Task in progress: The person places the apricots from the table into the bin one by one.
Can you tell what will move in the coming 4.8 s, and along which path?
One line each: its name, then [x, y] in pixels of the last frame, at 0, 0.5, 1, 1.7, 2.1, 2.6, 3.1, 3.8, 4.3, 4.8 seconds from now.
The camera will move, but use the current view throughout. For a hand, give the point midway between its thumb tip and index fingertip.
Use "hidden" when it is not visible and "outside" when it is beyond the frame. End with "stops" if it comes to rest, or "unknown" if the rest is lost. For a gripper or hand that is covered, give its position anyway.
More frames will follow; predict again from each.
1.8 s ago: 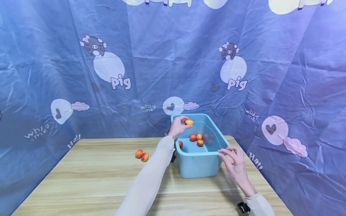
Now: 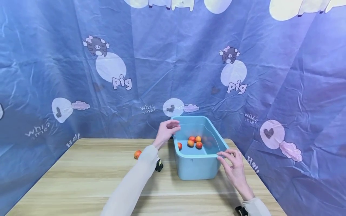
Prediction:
red-orange apricot: [138, 155] [138, 155] [138, 155] [138, 155] [138, 155] [138, 155] [139, 153] [137, 153] [136, 153] [138, 148]
left hand: [184, 126] [172, 132] [155, 138] [143, 143] [140, 148] [140, 151] [142, 154] [141, 157] [140, 156] [141, 150]

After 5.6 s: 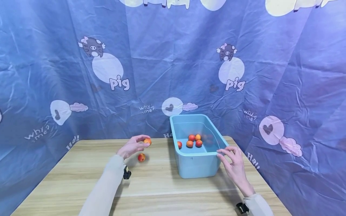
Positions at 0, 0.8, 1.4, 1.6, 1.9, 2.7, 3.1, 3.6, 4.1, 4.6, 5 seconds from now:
red-orange apricot: [148, 142] [156, 131] [169, 127] [173, 126] [180, 123] [187, 122] [184, 123] [187, 127] [188, 151] hidden hidden
left hand: [152, 143] [160, 132] [174, 127] [178, 126] [185, 123] [192, 122] [190, 124] [192, 128] [191, 126] stops

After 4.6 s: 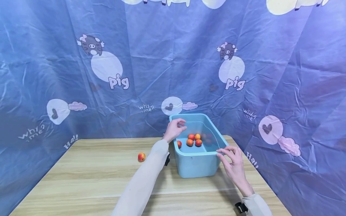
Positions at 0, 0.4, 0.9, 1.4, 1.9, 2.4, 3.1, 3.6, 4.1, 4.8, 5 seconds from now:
red-orange apricot: [142, 157] [142, 157] [142, 157] [142, 157] [142, 157] [142, 157] [142, 157] [141, 157] [141, 156] [143, 150] [144, 146]
left hand: [190, 126] [190, 124] [184, 123] [172, 126] [155, 134] [148, 143] [144, 154] [145, 158] [146, 159] [147, 149] [148, 145]

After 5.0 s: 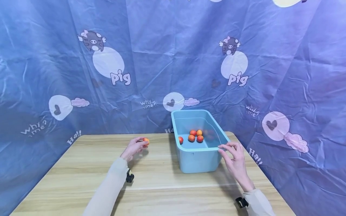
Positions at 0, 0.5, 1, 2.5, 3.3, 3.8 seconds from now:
red-orange apricot: [146, 142] [147, 133] [151, 128] [171, 121] [184, 119] [185, 116]
left hand: [150, 141] [150, 133] [154, 128] [174, 121] [189, 119] [190, 117]

